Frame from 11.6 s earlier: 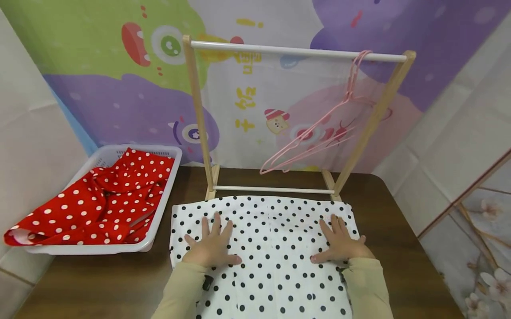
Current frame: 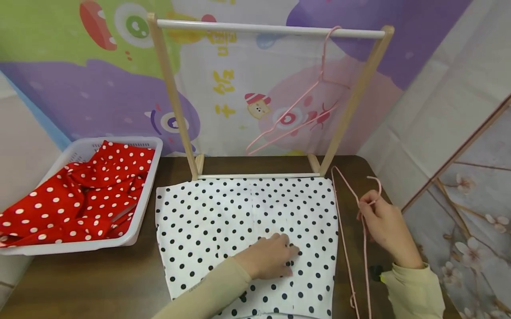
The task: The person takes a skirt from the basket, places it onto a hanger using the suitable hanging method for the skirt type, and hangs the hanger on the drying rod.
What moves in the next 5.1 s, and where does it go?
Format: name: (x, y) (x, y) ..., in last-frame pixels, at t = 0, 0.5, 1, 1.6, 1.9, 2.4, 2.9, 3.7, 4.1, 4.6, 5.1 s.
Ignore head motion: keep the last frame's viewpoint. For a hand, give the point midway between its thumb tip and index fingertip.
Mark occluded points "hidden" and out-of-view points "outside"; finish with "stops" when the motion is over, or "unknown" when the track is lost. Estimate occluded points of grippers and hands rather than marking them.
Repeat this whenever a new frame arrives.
white skirt with black polka dots: (249, 241) (249, 241) (248, 237) (247, 238) (249, 237) (258, 238) (262, 238) (259, 239) (258, 238) (259, 238) (255, 239)
pink wire hanger: (355, 235) (346, 228) (343, 226) (349, 225) (349, 224) (345, 223) (348, 225) (339, 232) (335, 220) (322, 217) (330, 217)
left hand: (292, 257) (331, 267) (320, 263) (312, 243) (308, 235) (338, 246) (344, 258) (338, 234) (332, 211) (314, 212) (328, 204)
right hand: (351, 202) (339, 201) (336, 200) (344, 197) (344, 196) (335, 196) (335, 196) (344, 211) (331, 212) (329, 209) (317, 204)

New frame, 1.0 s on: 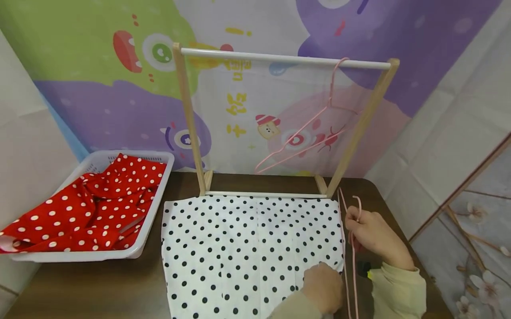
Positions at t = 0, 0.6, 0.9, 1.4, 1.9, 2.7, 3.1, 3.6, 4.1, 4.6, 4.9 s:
white skirt with black polka dots: (252, 255) (252, 255) (253, 255) (262, 255) (267, 256) (264, 258) (262, 256) (264, 257) (259, 258) (256, 257) (254, 256)
pink wire hanger: (350, 248) (356, 247) (356, 246) (352, 246) (355, 247) (346, 254) (342, 241) (328, 237) (336, 238) (327, 237) (318, 233)
left hand: (326, 287) (318, 265) (314, 256) (345, 270) (351, 283) (344, 257) (339, 232) (320, 233) (335, 224) (330, 225) (321, 219)
right hand: (342, 221) (351, 218) (351, 217) (342, 216) (342, 217) (351, 233) (338, 234) (335, 230) (323, 224) (319, 224) (316, 222)

